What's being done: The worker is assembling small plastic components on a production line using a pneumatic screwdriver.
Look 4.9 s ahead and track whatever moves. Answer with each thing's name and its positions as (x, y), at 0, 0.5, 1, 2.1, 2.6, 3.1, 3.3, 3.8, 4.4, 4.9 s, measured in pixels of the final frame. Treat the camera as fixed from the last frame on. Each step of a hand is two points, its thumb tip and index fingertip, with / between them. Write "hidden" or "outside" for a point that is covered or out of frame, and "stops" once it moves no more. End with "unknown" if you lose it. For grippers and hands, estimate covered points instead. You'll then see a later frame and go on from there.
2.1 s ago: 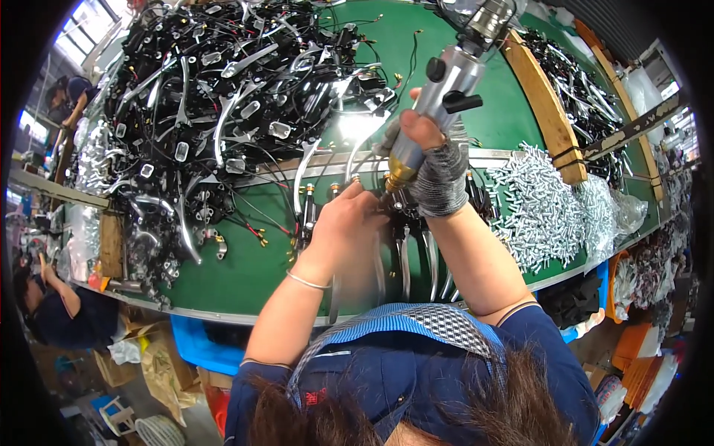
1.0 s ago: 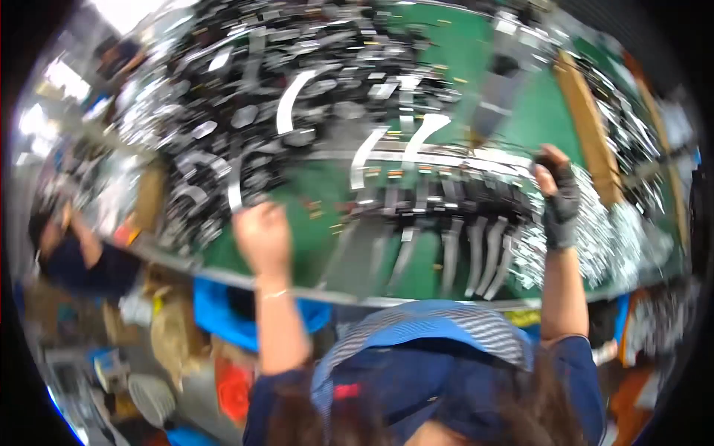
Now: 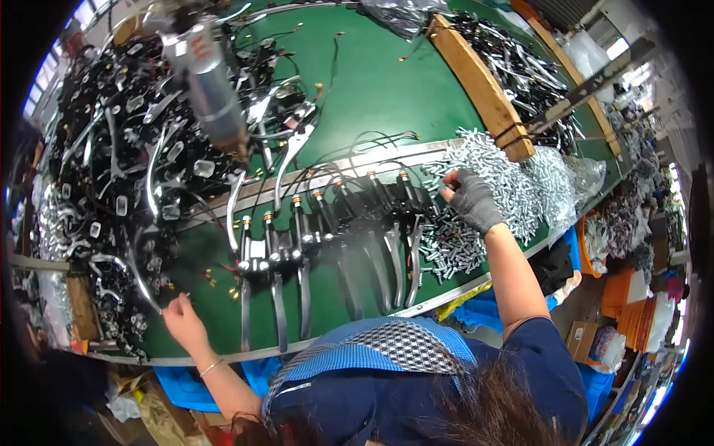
silver pneumatic screwdriver: (212, 87) (212, 87) (212, 87) (212, 87) (212, 87) (212, 87) (217, 62) (419, 106) (410, 122) (416, 128)
small black clamp: hidden (197, 300) (197, 298) (335, 260) (359, 258) (355, 243) (353, 236) (349, 221) stops
left hand: (181, 294)/(184, 301) (196, 303)/(191, 301) (202, 297)/(194, 294) (330, 278)/(326, 262) (352, 268)/(356, 249) (357, 235)/(352, 217) (352, 231)/(349, 215) (356, 235)/(347, 220) (344, 233)/(334, 223) (344, 237)/(333, 224)
right hand: (449, 190)/(449, 185) (460, 189)/(454, 183) (457, 182)/(458, 172) (363, 267)/(356, 255) (368, 258)/(376, 240) (207, 139)/(253, 52) (201, 120)/(243, 52) (386, 113)/(391, 79) (385, 131)/(391, 105) (390, 129)/(399, 100)

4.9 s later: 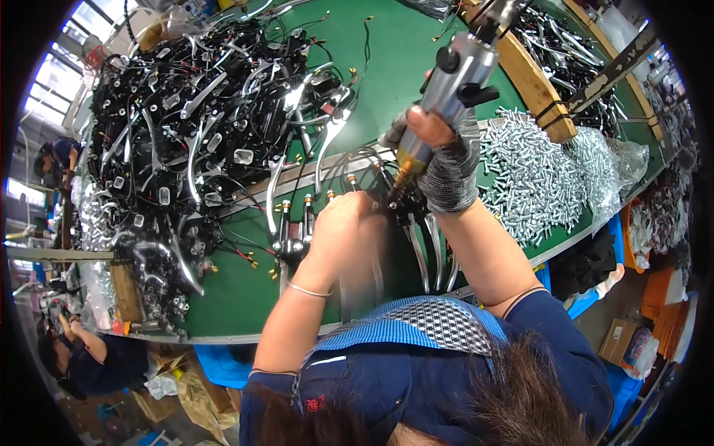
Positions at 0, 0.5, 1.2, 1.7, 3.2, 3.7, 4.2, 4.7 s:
silver pneumatic screwdriver: (442, 106) (410, 114) (406, 123) (220, 92) stops
small black clamp: hidden hidden hidden hidden (245, 268) (245, 267) (387, 227) (416, 223)
silver screw: hidden hidden hidden hidden hidden hidden (463, 163) (432, 219)
left hand: (379, 220)/(368, 207) (378, 223)/(370, 208) (380, 222)/(374, 209) (228, 246)/(221, 243) (236, 278)/(227, 272) (249, 274)/(238, 267) (380, 244)/(376, 226) (412, 234)/(407, 216)
right hand: (411, 108)/(421, 79) (384, 122)/(396, 90) (388, 121)/(392, 88) (486, 131)/(485, 122) (496, 156)/(494, 148) (487, 161)/(493, 157) (468, 175)/(468, 164) (441, 228)/(444, 215)

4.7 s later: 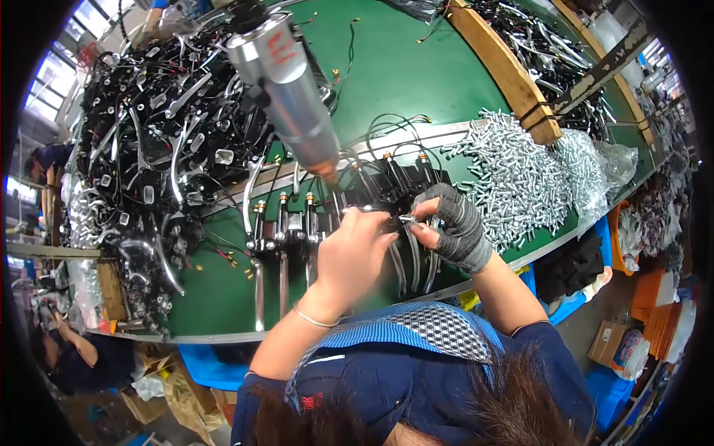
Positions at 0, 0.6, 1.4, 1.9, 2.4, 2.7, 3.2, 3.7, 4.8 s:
silver pneumatic screwdriver: (290, 98) (290, 98) (290, 98) (290, 98) (290, 98) (290, 98) (296, 51) (441, 109) (431, 117)
small black clamp: (390, 224) (385, 225) (396, 228) (398, 227) (390, 197) (376, 203) (385, 210) (377, 205) (373, 209)
black and silver brake lever: hidden hidden hidden hidden (381, 213) (365, 215) (366, 215) (368, 214) (364, 222)
black and silver brake lever: (433, 184) (433, 184) (433, 184) (433, 184) (438, 195) (429, 210) hidden hidden hidden
left hand: (387, 235)/(381, 216) (385, 236)/(380, 219) (393, 237)/(394, 221) (398, 234)/(396, 219) (387, 204)/(378, 193) (380, 213)/(369, 203) (383, 220)/(378, 208) (375, 217)/(365, 205) (370, 223)/(362, 211)
right hand: (416, 228)/(419, 216) (412, 224)/(413, 216) (408, 233)/(410, 214) (403, 231)/(409, 209) (429, 204)/(435, 193) (321, 131)/(341, 85) (257, 88)/(278, 47) (413, 119)/(421, 87) (392, 131)/(395, 102)

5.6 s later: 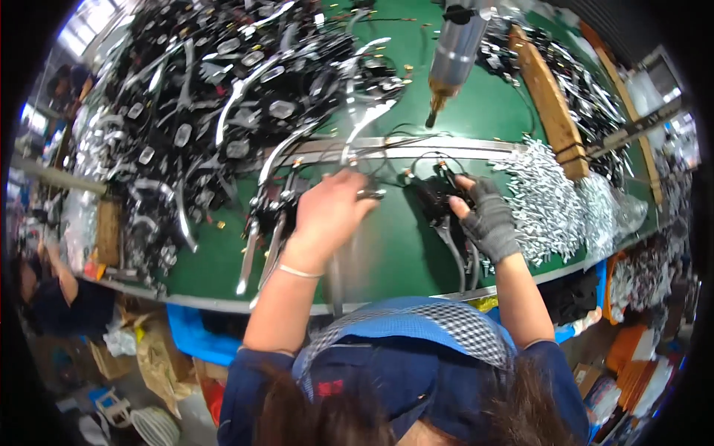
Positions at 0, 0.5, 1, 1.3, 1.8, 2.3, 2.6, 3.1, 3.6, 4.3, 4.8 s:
silver pneumatic screwdriver: (455, 54) (455, 54) (455, 54) (455, 54) (455, 54) (455, 54) (455, 54) (455, 54) (455, 54) (455, 54) (456, 78)
small black clamp: hidden hidden hidden (199, 255) (201, 258) (202, 261) (220, 261) (365, 227) (414, 222) (409, 224) (373, 201)
silver screw: hidden hidden hidden hidden hidden hidden hidden (476, 197) (458, 191) (416, 228) hidden
black and silver brake lever: (351, 203) (376, 208) stops
black and silver brake lever: (435, 210) (391, 204) stops
black and silver brake lever: (461, 203) (417, 198) (426, 204) stops
left hand: (371, 201)/(363, 188) (238, 208)/(232, 206) (196, 245)/(188, 241) (204, 252)/(196, 252) (200, 257)/(198, 257) (206, 263)/(196, 259) (224, 266)/(213, 263) (365, 237)/(363, 212) (413, 230)/(412, 212) (403, 235)/(405, 217) (374, 214)/(372, 193)
right hand: (454, 202)/(462, 180) (420, 200)/(417, 181) (521, 181)/(524, 175) (503, 187)/(506, 178) (507, 187)/(507, 178) (505, 193)/(506, 186) (538, 190)/(540, 183) (479, 201)/(479, 195) (460, 198)/(461, 191) (425, 238)/(415, 225) (432, 153)/(480, 86)

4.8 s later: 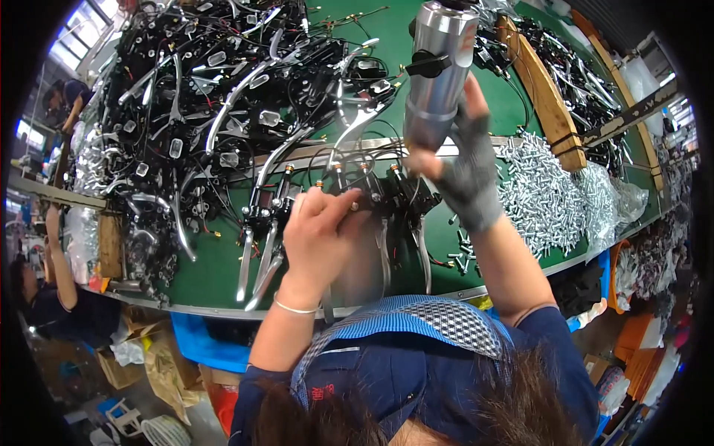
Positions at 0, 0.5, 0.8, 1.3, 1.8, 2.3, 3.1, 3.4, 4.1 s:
silver pneumatic screwdriver: (437, 76) (438, 70) (459, 92) (460, 113) (445, 107) (422, 107) (202, 61) stops
small black clamp: (359, 204) (387, 198) (386, 197) (389, 197) (390, 195) hidden hidden hidden hidden
left hand: (362, 217)/(358, 196) (389, 207)/(382, 192) (390, 209)/(381, 194) (388, 208)/(380, 195) (389, 209)/(378, 196) (384, 209)/(375, 193) (188, 264)/(172, 263) (196, 271)/(179, 266) (194, 267)/(176, 253)
right hand: (410, 152)/(457, 81) (406, 76)/(423, 49) (433, 94)/(444, 63) (435, 116)/(445, 94) (415, 109)/(422, 87) (403, 119)/(414, 85) (474, 173)/(483, 168) stops

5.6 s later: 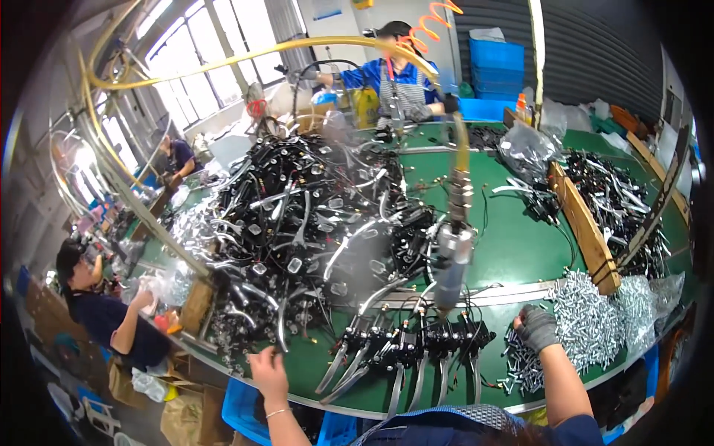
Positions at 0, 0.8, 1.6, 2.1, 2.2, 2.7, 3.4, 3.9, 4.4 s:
small black clamp: hidden (294, 370) (292, 368) (290, 366) (294, 362) (455, 357) (471, 358) (486, 333) (484, 332)
left hand: (279, 357)/(274, 351) (302, 370)/(289, 370) (287, 366)/(279, 363) (297, 362)/(284, 364) (299, 360)/(287, 361) (449, 364)/(449, 351) (465, 365)/(470, 351) (484, 341)/(484, 330) (486, 336)/(478, 330)
right hand: (517, 321)/(523, 318) (524, 320)/(529, 316) (521, 337)/(526, 331) (536, 326)/(539, 318) (537, 321)/(540, 314) (468, 363)/(469, 356) (482, 367)/(481, 358) (511, 328)/(515, 324) (509, 306)/(512, 302)

